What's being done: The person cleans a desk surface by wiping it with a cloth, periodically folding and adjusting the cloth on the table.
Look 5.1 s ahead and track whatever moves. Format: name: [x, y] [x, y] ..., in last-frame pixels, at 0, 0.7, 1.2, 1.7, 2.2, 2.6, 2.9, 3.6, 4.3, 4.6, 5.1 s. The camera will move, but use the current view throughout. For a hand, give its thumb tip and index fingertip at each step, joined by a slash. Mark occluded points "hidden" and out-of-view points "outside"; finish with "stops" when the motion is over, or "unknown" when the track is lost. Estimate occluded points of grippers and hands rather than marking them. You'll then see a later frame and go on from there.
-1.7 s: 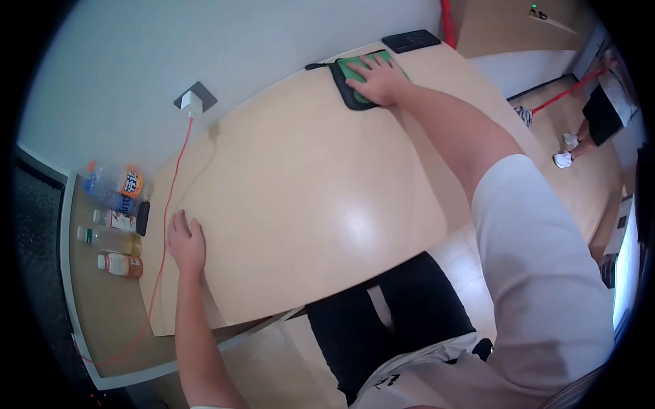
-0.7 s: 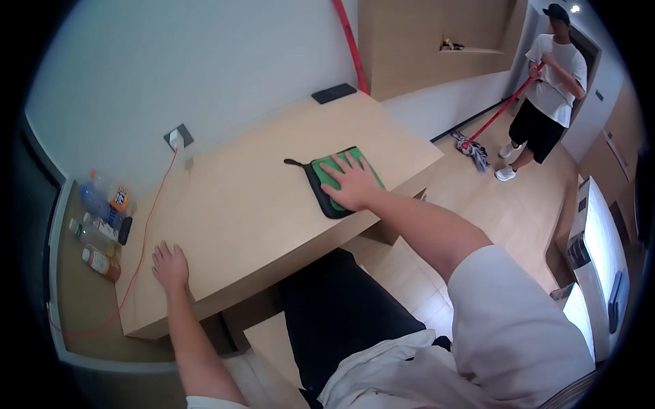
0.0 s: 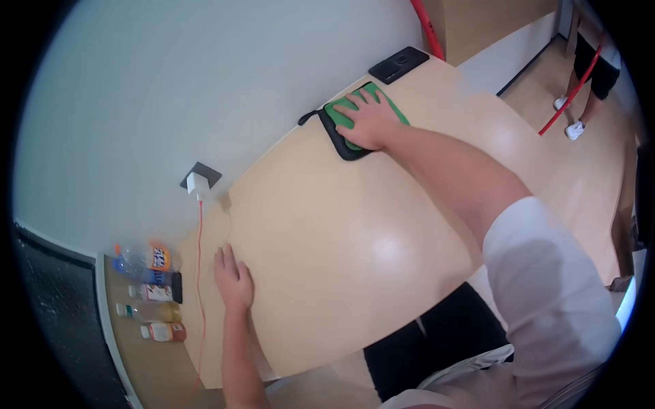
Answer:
green cloth with black trim: [361, 121] [397, 191] [426, 254] [405, 294] [412, 277] [417, 273] [426, 261] [416, 242] [443, 206] [503, 145] [373, 228]
left hand: [240, 265]/[226, 247] [233, 272]/[215, 268] [232, 272]/[219, 269] [229, 274]/[220, 271] [229, 276]/[221, 271] [229, 275]/[222, 273] [229, 275]/[221, 272] [229, 274]/[219, 270] [233, 274]/[219, 268] [231, 274]/[220, 269] [234, 289]/[234, 290]
right hand: [337, 130]/[337, 106] [378, 211]/[369, 173] [424, 310]/[419, 274] [436, 302]/[431, 295] [405, 229]/[405, 207] [395, 271]/[387, 228] [400, 283]/[403, 227] [386, 248]/[403, 204] [427, 208]/[426, 172] [492, 138]/[494, 111] [349, 246]/[346, 203]

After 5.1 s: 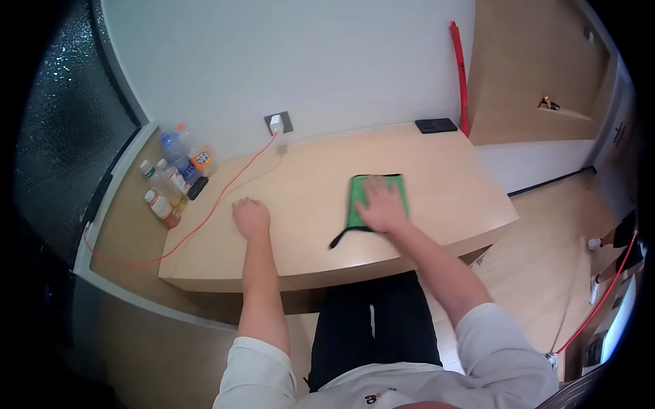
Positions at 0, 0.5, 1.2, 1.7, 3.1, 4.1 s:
green cloth with black trim: [377, 202] [395, 182] [342, 176] [385, 176] [327, 158] [396, 143]
left hand: [254, 204]/[250, 207] [241, 223]/[226, 211] [228, 223]/[214, 213] [221, 224]/[212, 217] stops
right hand: [357, 204]/[367, 181] [372, 184]/[374, 167] [330, 173]/[333, 159] [374, 171]/[377, 157] [313, 155]/[318, 142] [385, 139]/[385, 128]

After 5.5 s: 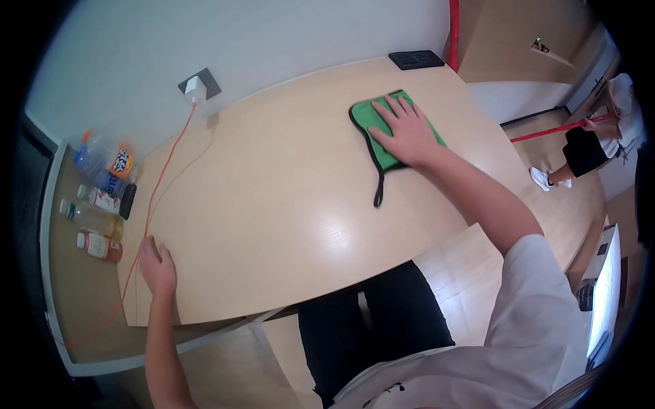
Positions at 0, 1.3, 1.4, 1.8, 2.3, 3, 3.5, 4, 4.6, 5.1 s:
green cloth with black trim: [394, 130] [441, 185] [438, 181] [397, 109] [379, 83] [415, 163] [424, 175] [435, 182] [495, 268] [386, 295]
left hand: [160, 248]/[150, 237] [160, 246]/[150, 236] [160, 247]/[150, 237] [159, 249]/[150, 237] [159, 252]/[150, 240] [156, 253]/[147, 249] [155, 256]/[151, 254] [420, 178]/[436, 153] [444, 299]/[437, 282] [309, 328]/[311, 319]
right hand: [372, 131]/[379, 101] [425, 194]/[423, 154] [421, 188]/[419, 149] [379, 112]/[380, 86] [361, 82]/[367, 62] [400, 170]/[407, 134] [467, 183]/[476, 169] [473, 181]/[476, 175] [563, 275]/[573, 262] [477, 275]/[475, 261]

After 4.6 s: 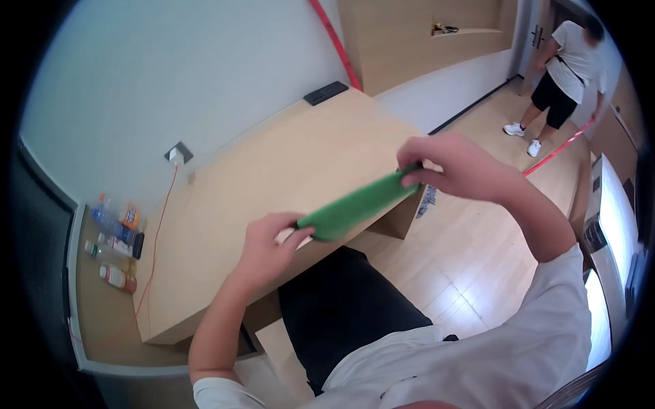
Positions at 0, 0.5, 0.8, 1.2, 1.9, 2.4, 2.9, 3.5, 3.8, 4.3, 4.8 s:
green cloth with black trim: [358, 206] [284, 243] [251, 198] [254, 217] [244, 200] [204, 185] [213, 266] [195, 238] [179, 210] [183, 204] [207, 265]
left hand: [311, 231]/[306, 223] [229, 257]/[228, 249] [222, 234]/[220, 227] [237, 242]/[235, 233] [251, 215]/[251, 193] [218, 180]/[205, 173] [221, 265]/[216, 247] [201, 232]/[196, 219] [185, 198]/[176, 197] [191, 189]/[179, 191] [220, 266]/[203, 254]
right hand: [412, 183]/[410, 166] [325, 207]/[319, 198] [300, 186]/[298, 181] [359, 160]/[362, 153] [363, 157]/[366, 145] [365, 158]/[367, 145] [363, 159]/[368, 147] [362, 161]/[365, 152] [363, 162]/[364, 148] [364, 152]/[361, 137] [364, 157]/[364, 145]

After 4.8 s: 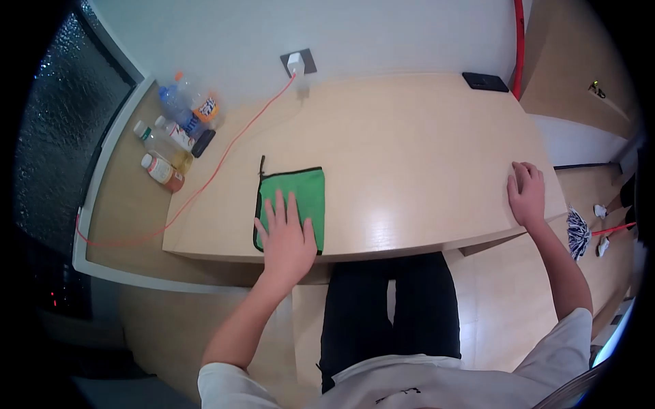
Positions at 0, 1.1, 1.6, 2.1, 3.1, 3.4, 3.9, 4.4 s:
green cloth with black trim: [291, 210] [274, 114] [275, 154] [278, 196] [254, 168] [253, 148] [252, 127] [268, 204]
left hand: [307, 218]/[291, 192] [292, 99]/[273, 96] [293, 144]/[281, 129] [298, 182]/[285, 159] [262, 157]/[258, 144] [260, 136]/[254, 126] [264, 112]/[252, 108] [285, 202]/[280, 176]

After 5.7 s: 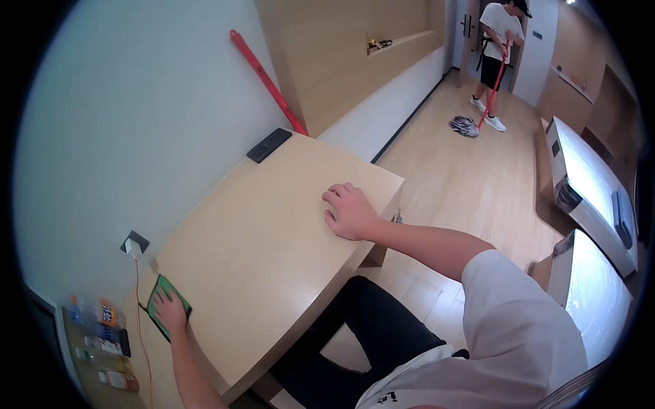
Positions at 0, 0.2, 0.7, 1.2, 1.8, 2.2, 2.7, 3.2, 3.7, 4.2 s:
green cloth with black trim: [168, 307] [180, 328] [186, 351] [166, 335] [164, 296] [212, 347] [168, 293] [219, 231] [195, 352] [190, 333]
left hand: [171, 291]/[159, 288] [185, 313]/[170, 305] [197, 360]/[183, 343] [167, 327]/[156, 316] [171, 281]/[162, 280] [221, 337]/[210, 320] [169, 278]/[159, 271] [227, 215]/[219, 205] [200, 342]/[188, 327] [192, 318]/[182, 305]

